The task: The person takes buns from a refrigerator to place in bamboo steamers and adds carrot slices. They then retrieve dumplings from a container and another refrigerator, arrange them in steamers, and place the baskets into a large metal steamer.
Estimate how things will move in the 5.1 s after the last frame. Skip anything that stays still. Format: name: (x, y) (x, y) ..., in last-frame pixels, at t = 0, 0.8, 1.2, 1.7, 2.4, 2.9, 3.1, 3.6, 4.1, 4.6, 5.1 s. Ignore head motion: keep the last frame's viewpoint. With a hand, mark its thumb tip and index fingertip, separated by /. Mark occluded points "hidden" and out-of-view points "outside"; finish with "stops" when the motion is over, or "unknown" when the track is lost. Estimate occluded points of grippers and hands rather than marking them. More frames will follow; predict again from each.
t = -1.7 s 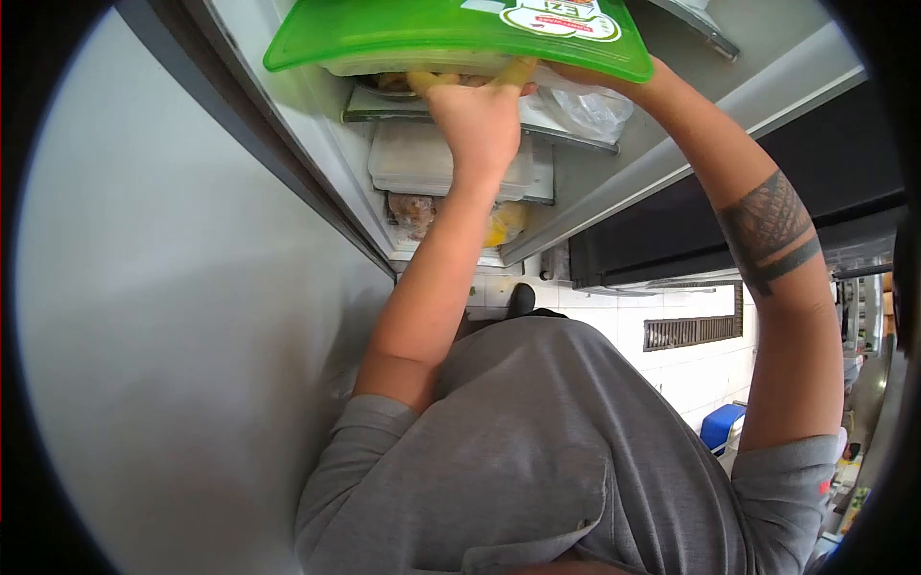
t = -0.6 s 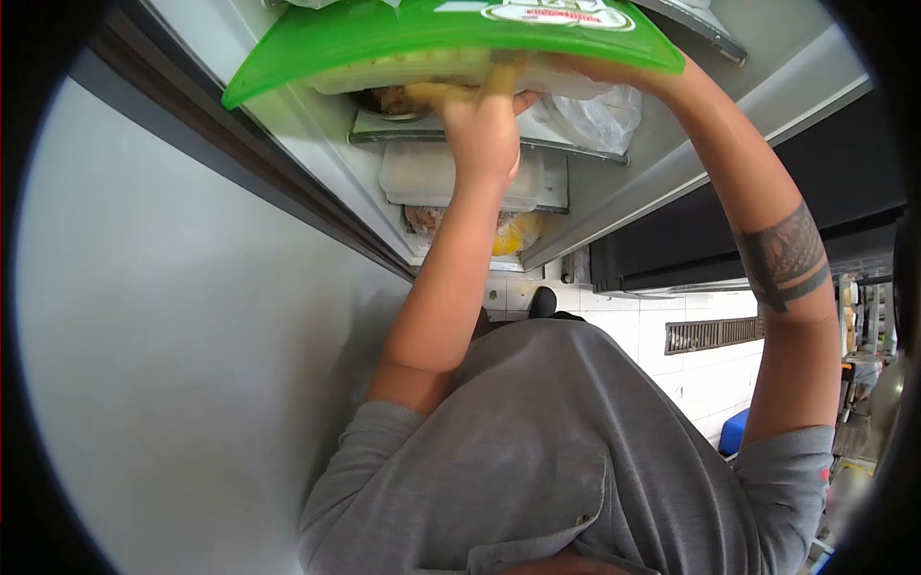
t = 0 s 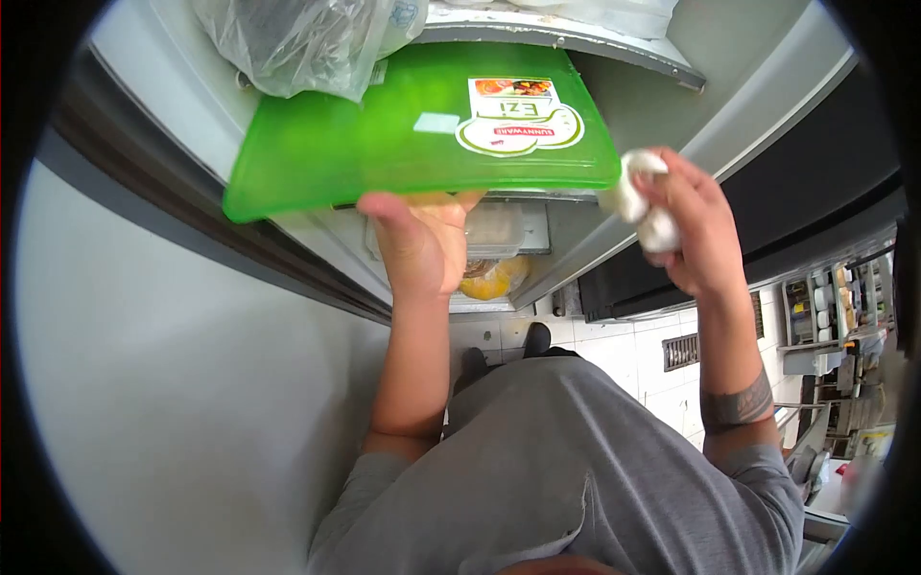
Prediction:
refrigerator door: (180, 381) (180, 381) (273, 383) hidden hidden hidden hidden hidden hidden hidden hidden
handful of white dumplings: (645, 201) (640, 336) (679, 339) (708, 350) (800, 330) (829, 327) (832, 311) (841, 293) (838, 275) stops
left hand: (380, 169)/(404, 116) (498, 328)/(493, 331) (442, 462)/(428, 454) (624, 327)/(618, 323) (805, 330)/(801, 328) (833, 324)/(832, 323) (837, 311)/(835, 309) (840, 271)/(839, 268) stops
right hand: (642, 169)/(621, 170) (642, 321)/(632, 326) (681, 325)/(678, 334) (712, 338)/(708, 342) (805, 330)/(803, 329) (830, 326)/(830, 321) (832, 313)/(832, 310) (843, 291)/(841, 289) (842, 277)/(842, 279) stops

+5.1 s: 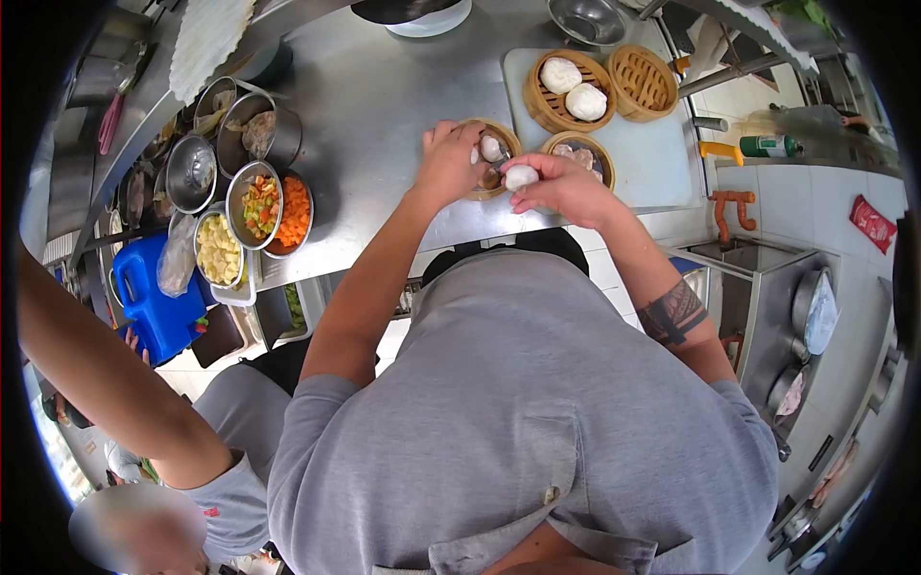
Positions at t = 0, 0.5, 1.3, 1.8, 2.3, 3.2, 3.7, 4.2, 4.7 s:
bamboo steamer with carrot slices and white dumplings: (484, 158) (484, 158) (479, 158) (500, 133) (501, 132) (502, 134) (575, 177) (754, 222) (783, 132)
bamboo steamer with pork dumplings: (577, 164) (577, 164) (577, 164) (574, 177) (576, 174) (577, 177) (629, 246) (755, 281) (783, 184)
bamboo steamer with two white buns: (571, 92) (571, 92) (571, 92) (572, 88) (573, 85) (575, 89) (659, 146) (789, 221) (805, 157)
left hand: (483, 165)/(484, 125) (491, 165)/(499, 135) (457, 173)/(441, 154) (471, 136)/(459, 116) (472, 132)/(469, 111) (472, 135)/(471, 112) (490, 176)/(480, 158) (685, 247)/(678, 229) (786, 132)/(786, 120)
right hand: (515, 182)/(503, 166) (515, 178)/(500, 168) (555, 158)/(555, 143) (574, 141)/(539, 118) (575, 141)/(539, 125) (568, 143)/(544, 133) (648, 221)/(623, 195) (787, 267)/(783, 248) (806, 168)/(802, 151)

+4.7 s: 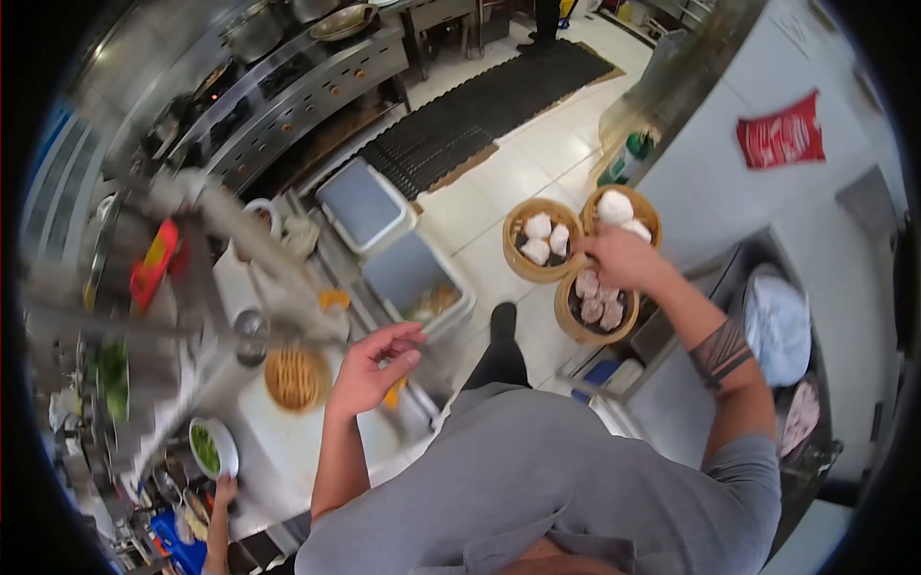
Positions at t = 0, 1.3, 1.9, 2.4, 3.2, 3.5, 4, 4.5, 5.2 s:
bamboo steamer with carrot slices and white dumplings: (543, 240) outside outside outside outside outside outside outside outside
bamboo steamer with pork dumplings: (597, 303) outside outside outside outside outside outside outside outside
bamboo steamer with two white buns: (622, 218) outside outside outside outside outside outside outside outside
left hand: (418, 350)/(421, 319) (444, 45)/(445, 49) outside outside outside outside outside outside outside
right hand: (600, 265)/(579, 247) outside outside outside outside outside outside outside outside

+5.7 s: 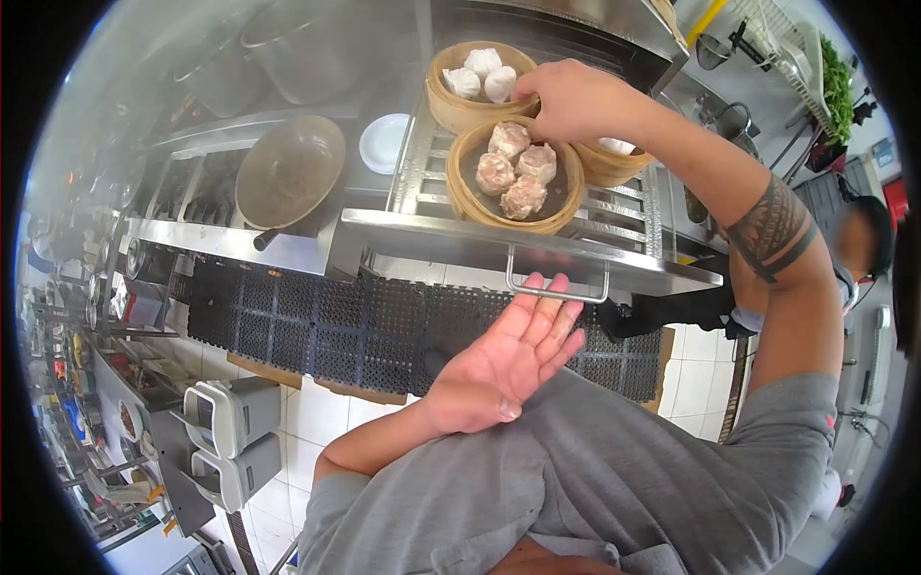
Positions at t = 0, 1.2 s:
steel steamer drawer with handle: (554, 263) (450, 404)
left hand: (520, 408)/(548, 262) (431, 484)/(438, 453)
right hand: (542, 125)/(527, 96) (465, 423)/(465, 405)

